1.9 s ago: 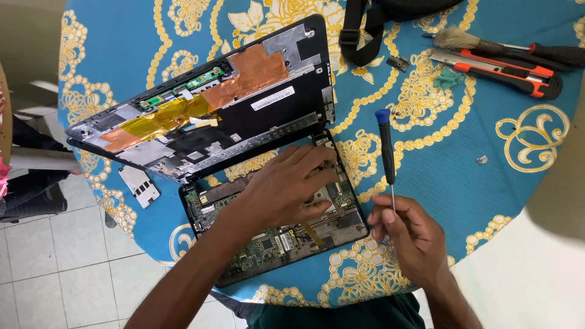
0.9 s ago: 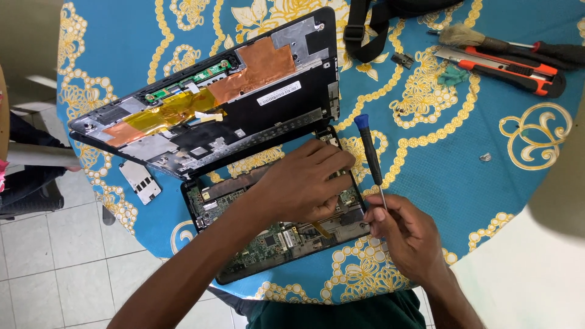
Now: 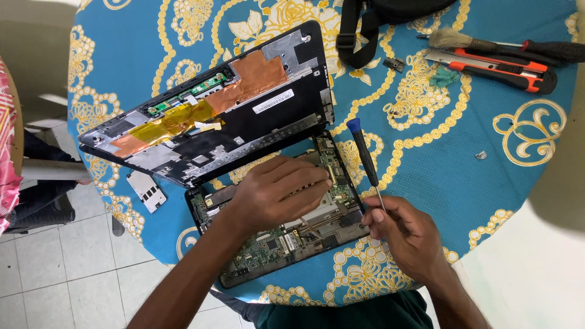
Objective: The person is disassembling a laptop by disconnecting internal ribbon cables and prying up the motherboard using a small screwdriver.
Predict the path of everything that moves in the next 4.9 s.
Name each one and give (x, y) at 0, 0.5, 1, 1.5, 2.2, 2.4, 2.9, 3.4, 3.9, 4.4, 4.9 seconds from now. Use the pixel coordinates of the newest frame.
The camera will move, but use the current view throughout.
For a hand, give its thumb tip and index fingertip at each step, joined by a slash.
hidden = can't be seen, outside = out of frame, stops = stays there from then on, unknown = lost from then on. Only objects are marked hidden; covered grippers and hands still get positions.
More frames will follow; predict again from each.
blue-capped black screwdriver: (370, 172) (368, 173) (371, 173) (349, 193) (329, 211) (421, 273) (429, 182) (422, 218) (377, 200) (346, 201) (279, 227)
small narrow green circuit board: (335, 175) (328, 173) (320, 192) (272, 221) (236, 250) (306, 251) (385, 199) (359, 248) (149, 258) (170, 233) (177, 236)
left hand: (327, 190)/(326, 187) (316, 180)/(316, 177) (306, 209)/(303, 207) (256, 233)/(249, 225) (221, 257)/(220, 252) (283, 250)/(285, 243) (295, 241)/(294, 215) (317, 280)/(327, 214) (146, 273)/(137, 259) (177, 263)/(161, 243) (188, 274)/(155, 248)
right hand: (379, 214)/(366, 201) (377, 216)/(365, 201) (378, 216)/(367, 207) (370, 210)/(360, 207) (353, 227)/(346, 196) (359, 285)/(342, 251) (423, 227)/(424, 221) (412, 263)/(406, 243) (380, 237)/(371, 218) (364, 235)/(359, 217) (289, 248)/(297, 226)

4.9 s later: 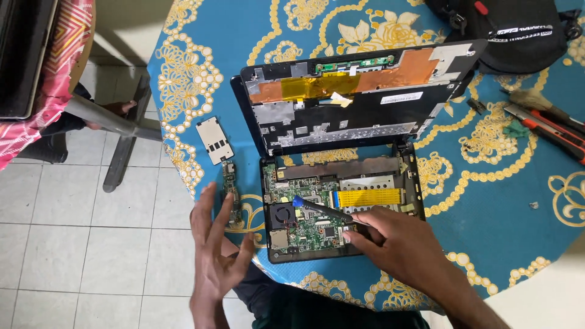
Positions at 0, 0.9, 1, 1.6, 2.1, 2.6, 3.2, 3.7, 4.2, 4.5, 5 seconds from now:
blue-capped black screwdriver: (338, 215) (327, 213) (325, 211) (324, 208) (324, 211) (324, 210) (331, 215) (331, 226) stops
left hand: (249, 232)/(231, 196) (314, 267)/(266, 210) (312, 261)/(266, 210) (312, 260)/(267, 210) (313, 261)/(268, 211) (313, 261)/(268, 210) (312, 261)/(268, 211) (312, 261)/(268, 211) (320, 262)/(269, 210) stops
right hand: (349, 236)/(353, 219) (330, 225)/(345, 231) (327, 228)/(347, 224) (329, 226)/(345, 233) (336, 220)/(348, 231) (338, 220)/(362, 232) (349, 219)/(351, 226) (354, 248)/(347, 227) stops

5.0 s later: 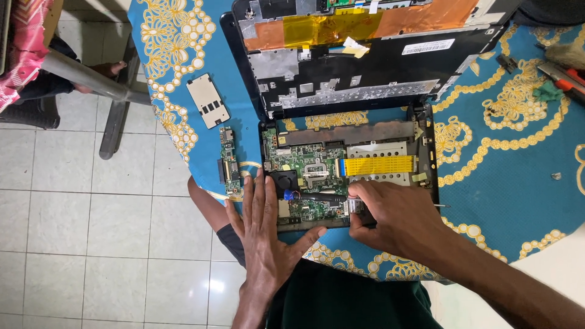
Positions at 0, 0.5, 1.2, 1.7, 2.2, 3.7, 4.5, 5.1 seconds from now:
blue-capped black screwdriver: (333, 198) (370, 191) (370, 182) (372, 177) (370, 177) (351, 134) stops
yellow ribbon cable: (378, 165) (378, 165) (378, 165) (378, 165) (378, 165) (355, 167) stops
right hand: (357, 217)/(355, 195) (388, 207)/(378, 197) (379, 211)/(361, 200) (377, 207)/(363, 203) (379, 208)/(362, 203) (357, 163)/(344, 160) (359, 165)/(343, 160) (363, 162)/(346, 157)

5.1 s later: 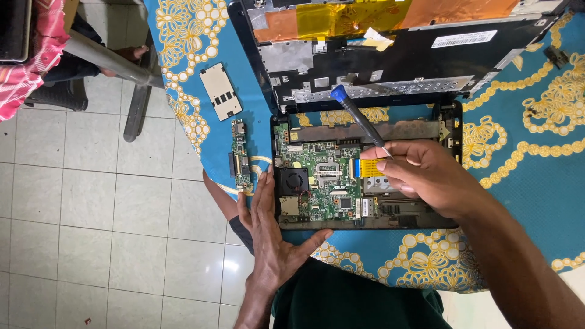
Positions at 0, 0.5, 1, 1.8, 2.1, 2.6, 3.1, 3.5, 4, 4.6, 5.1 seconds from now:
blue-capped black screwdriver: (370, 130) (369, 131) (372, 130) (375, 133) (363, 135) (363, 131) (357, 135) (360, 134) (351, 137) stops
yellow ribbon cable: (370, 168) (370, 168) (371, 167) (369, 167) (359, 168) (358, 169) (357, 165) (355, 165) (358, 162) (365, 164) (369, 165)
left hand: (330, 232)/(272, 180) (330, 232)/(271, 180) (331, 231)/(274, 180) (331, 232)/(272, 178) (330, 231)/(274, 180) (330, 232)/(273, 179) (330, 231)/(273, 177) (330, 230)/(273, 177) (331, 229)/(284, 183) (325, 231)/(289, 197) (326, 233)/(289, 196)
right hand: (380, 164)/(362, 157) (378, 166)/(361, 158) (381, 167)/(361, 158) (384, 167)/(366, 163) (365, 167)/(364, 167) (364, 170)/(364, 171) (356, 168)/(361, 172) (359, 166)/(361, 172) (353, 167)/(365, 172) (349, 169)/(368, 166) (354, 170)/(369, 163)

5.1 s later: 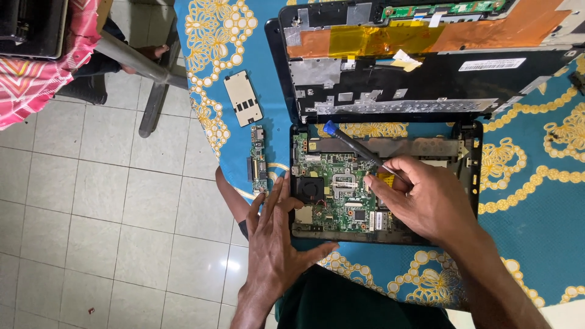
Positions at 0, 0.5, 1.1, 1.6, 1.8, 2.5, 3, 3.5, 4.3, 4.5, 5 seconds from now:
blue-capped black screwdriver: (367, 154) (369, 137) (536, 129) (515, 129) (537, 133) (521, 135) (518, 146) (520, 135) (521, 132) (521, 138) (515, 139)
yellow ribbon cable: (387, 181) (399, 185) stops
left hand: (338, 244)/(304, 205) (300, 214)/(285, 184) (307, 176)/(295, 145) (303, 173)/(290, 142) (305, 173)/(292, 142) (318, 174)/(299, 141) (318, 174)/(300, 141) (317, 174)/(300, 141) (321, 174)/(297, 137) (316, 162)/(302, 137) (296, 125)/(299, 130)
right hand: (369, 183)/(384, 177) (376, 160)/(372, 135) (491, 129)/(485, 135) (472, 132)/(464, 146) (500, 124)/(493, 145) (486, 128)/(448, 150) (403, 171)/(392, 166) (408, 161)/(398, 164) (410, 159)/(398, 164) (410, 162)/(397, 166) (409, 166)/(394, 162)

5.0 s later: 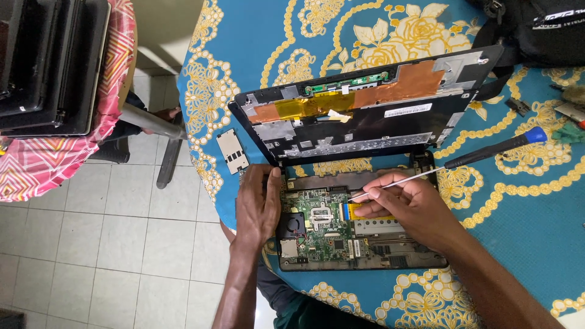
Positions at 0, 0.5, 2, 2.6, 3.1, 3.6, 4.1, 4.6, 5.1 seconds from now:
blue-capped black screwdriver: (457, 162) (457, 163) (451, 159) (437, 143) (437, 137) (462, 119) (448, 201) (455, 136) (350, 186)
yellow ribbon cable: (356, 210) (356, 210) (356, 210) (356, 210) (356, 210) (356, 210) (356, 210) (356, 210) (370, 210)
left hand: (271, 169)/(278, 172) (271, 168)/(278, 173) (253, 161)/(277, 177) (260, 166)/(275, 177) (272, 226)/(256, 195) (345, 270)/(271, 205) stops
right hand: (373, 194)/(363, 191) (365, 202)/(363, 193) (365, 198)/(359, 194) (361, 198)/(359, 194) (369, 203)/(360, 193) (402, 203)/(382, 193) (375, 208)/(363, 201) (404, 190)/(390, 180) (359, 219)/(369, 208)

